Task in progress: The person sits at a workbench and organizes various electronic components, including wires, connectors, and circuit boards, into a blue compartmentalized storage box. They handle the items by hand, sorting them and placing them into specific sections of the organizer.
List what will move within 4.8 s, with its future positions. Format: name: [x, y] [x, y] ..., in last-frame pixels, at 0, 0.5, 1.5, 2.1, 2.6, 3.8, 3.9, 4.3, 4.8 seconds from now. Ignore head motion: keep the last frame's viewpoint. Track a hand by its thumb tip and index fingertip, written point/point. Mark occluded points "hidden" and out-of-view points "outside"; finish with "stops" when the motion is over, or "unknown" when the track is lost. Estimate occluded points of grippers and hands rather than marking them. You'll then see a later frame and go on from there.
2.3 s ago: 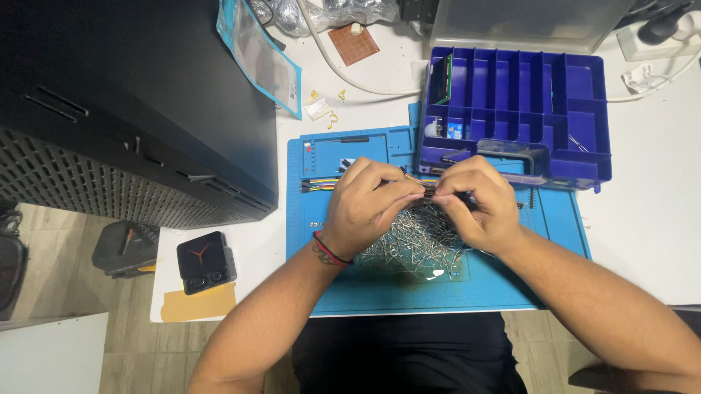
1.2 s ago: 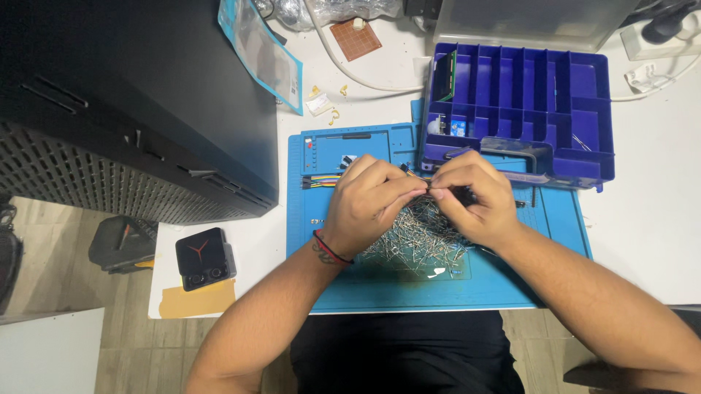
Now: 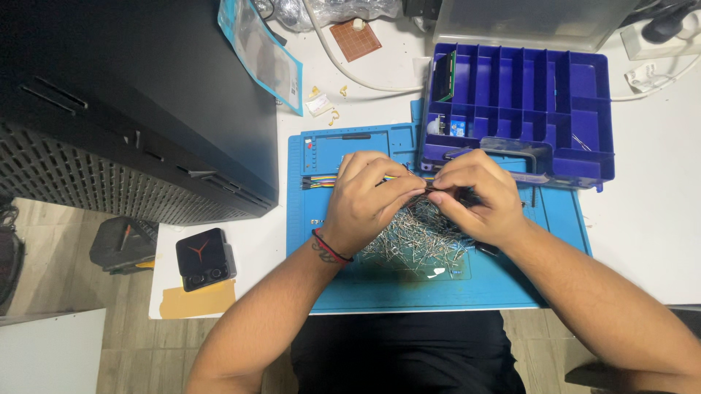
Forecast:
small LED with thin wire legs: [429, 186] [429, 187] [549, 91] [529, 104] stops
bunch of yellow LEDs with tangled legs: hidden hidden [393, 205] [393, 205] [393, 205] [396, 204] [397, 205] [404, 200] [410, 181]
left hand: [421, 186]/[423, 183] [418, 185]/[418, 183] [403, 165]/[400, 167] [363, 149]/[360, 159] [382, 218]/[376, 221] [386, 194]/[376, 201] [389, 195]/[380, 200] [387, 184]/[378, 195] [410, 199]/[403, 187]
right hand: [430, 190]/[433, 188] [438, 185]/[441, 188] [553, 100]/[560, 108] [532, 107]/[539, 106] [407, 233]/[431, 231] [407, 216]/[401, 200] [404, 217]/[400, 198] [409, 208]/[404, 203] [417, 191]/[411, 189]

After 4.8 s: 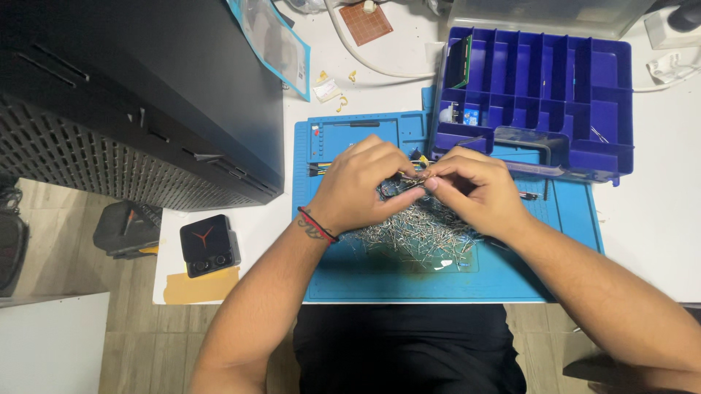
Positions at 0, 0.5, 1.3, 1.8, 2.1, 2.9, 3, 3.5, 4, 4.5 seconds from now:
bunch of yellow LEDs with tangled legs: [422, 170] [426, 163] [436, 173] [437, 179] [440, 180] [441, 180] stops
left hand: [421, 188]/[414, 176] [408, 176]/[400, 182] [415, 178]/[402, 171] [421, 177]/[418, 171] [425, 177]/[429, 168] [431, 180]/[437, 168] [429, 179]/[433, 167] [428, 181]/[430, 173] [426, 177]/[430, 174] [422, 176]/[428, 171]
right hand: [428, 181]/[422, 178] [431, 187]/[426, 169] [436, 171]/[432, 169] [433, 174]/[433, 172] [430, 176]/[432, 177] [438, 175]/[441, 181] [437, 175]/[440, 179] [436, 171]/[435, 172] stops

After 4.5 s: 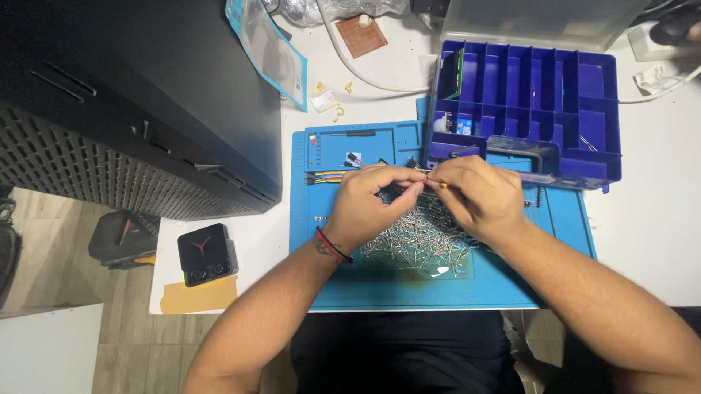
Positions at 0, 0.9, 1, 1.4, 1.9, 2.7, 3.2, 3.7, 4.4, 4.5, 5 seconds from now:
bunch of yellow LEDs with tangled legs: [440, 185] [440, 184] [440, 185] [441, 180] [440, 174] [450, 170] [444, 177] [441, 179] [434, 172] [403, 174] [407, 181]
left hand: [417, 184]/[423, 178] [419, 182]/[421, 178] [418, 180]/[422, 177] [417, 183]/[423, 179] [423, 183]/[424, 177] [430, 194]/[426, 162] [425, 182]/[429, 174] [420, 181]/[422, 174] stops
right hand: [430, 174]/[430, 179] [428, 178]/[424, 180] [429, 178]/[426, 180] [429, 179]/[427, 182] [432, 176]/[428, 175] [440, 169]/[439, 171] [431, 177]/[431, 177] [427, 179]/[427, 176] [422, 191]/[435, 165] [420, 196]/[434, 169] [427, 183]/[428, 173]

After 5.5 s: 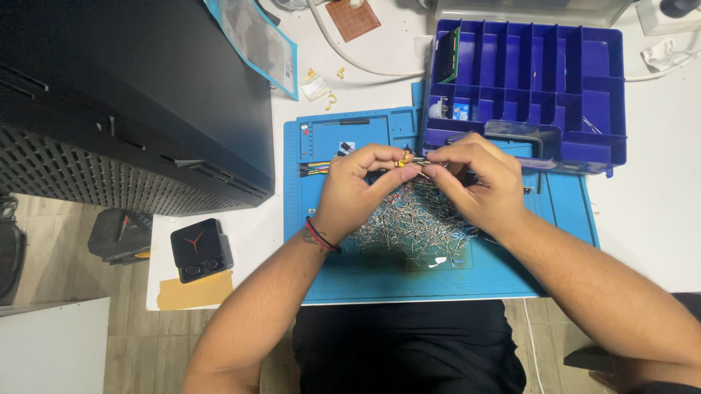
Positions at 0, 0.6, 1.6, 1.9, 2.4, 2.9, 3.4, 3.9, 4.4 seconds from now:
left hand: [414, 171]/[413, 157] [416, 173]/[418, 158] [412, 168]/[413, 168] [415, 171]/[415, 170] [418, 172]/[420, 169] [415, 175]/[415, 167] [412, 168]/[416, 165] [417, 178]/[419, 176] [418, 177]/[421, 179]
right hand: [428, 162]/[428, 156] [433, 158]/[429, 154] [422, 170]/[426, 169] [425, 168]/[428, 168] [423, 170]/[426, 168] [424, 168]/[432, 167] [425, 169]/[427, 172] stops

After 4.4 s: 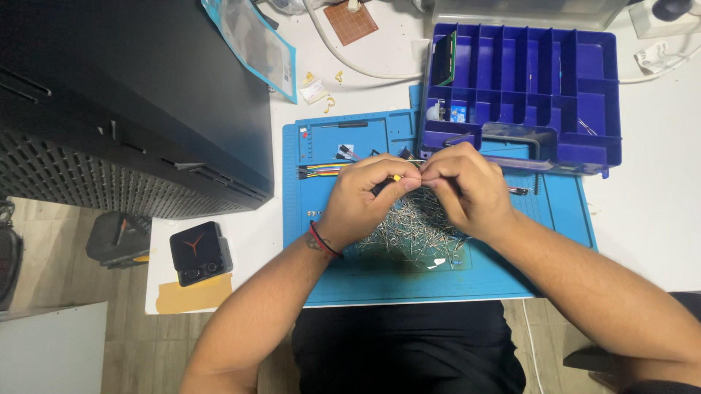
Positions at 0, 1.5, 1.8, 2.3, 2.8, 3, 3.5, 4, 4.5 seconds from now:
bunch of yellow LEDs with tangled legs: [396, 178] [395, 175] [399, 166] [401, 170] [410, 164] stops
left hand: [416, 179]/[419, 181] [413, 176]/[418, 176] [410, 170]/[418, 162] [414, 173]/[418, 160] [412, 170]/[410, 171] stops
right hand: [426, 174]/[423, 175] [425, 174]/[427, 175] [432, 166]/[434, 167] [424, 171]/[426, 172] [422, 172]/[427, 174] [423, 175]/[427, 177] [421, 178]/[425, 179] [421, 176]/[423, 177] [422, 174]/[424, 171]

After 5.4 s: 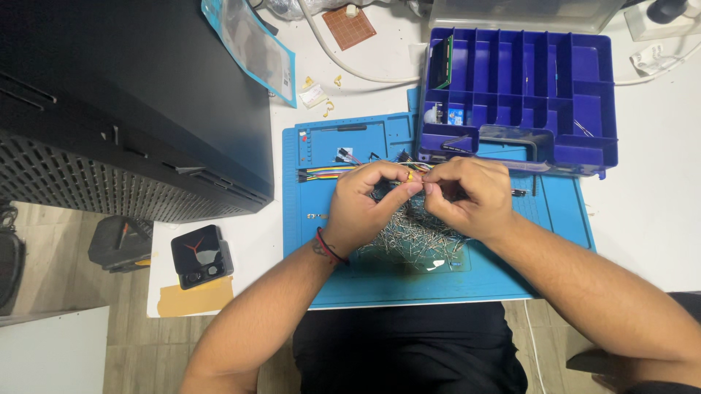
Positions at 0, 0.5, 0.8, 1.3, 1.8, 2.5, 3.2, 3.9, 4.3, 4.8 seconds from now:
bunch of yellow LEDs with tangled legs: [412, 176] [412, 177] [406, 171] [403, 166] [408, 160] [404, 162] [397, 159] [400, 169] [398, 178] [395, 179]
left hand: [418, 182]/[409, 183] [420, 181]/[409, 184] [415, 178]/[406, 179] [412, 177]/[409, 171] [405, 172]/[408, 168] [407, 170]/[402, 168] [409, 171]/[406, 163] [413, 174]/[417, 168] [412, 176]/[419, 173] [414, 179]/[418, 177]
right hand: [420, 178]/[425, 182] [420, 177]/[425, 182] [421, 177]/[425, 171] [421, 172]/[421, 175] [427, 176]/[430, 165] stops

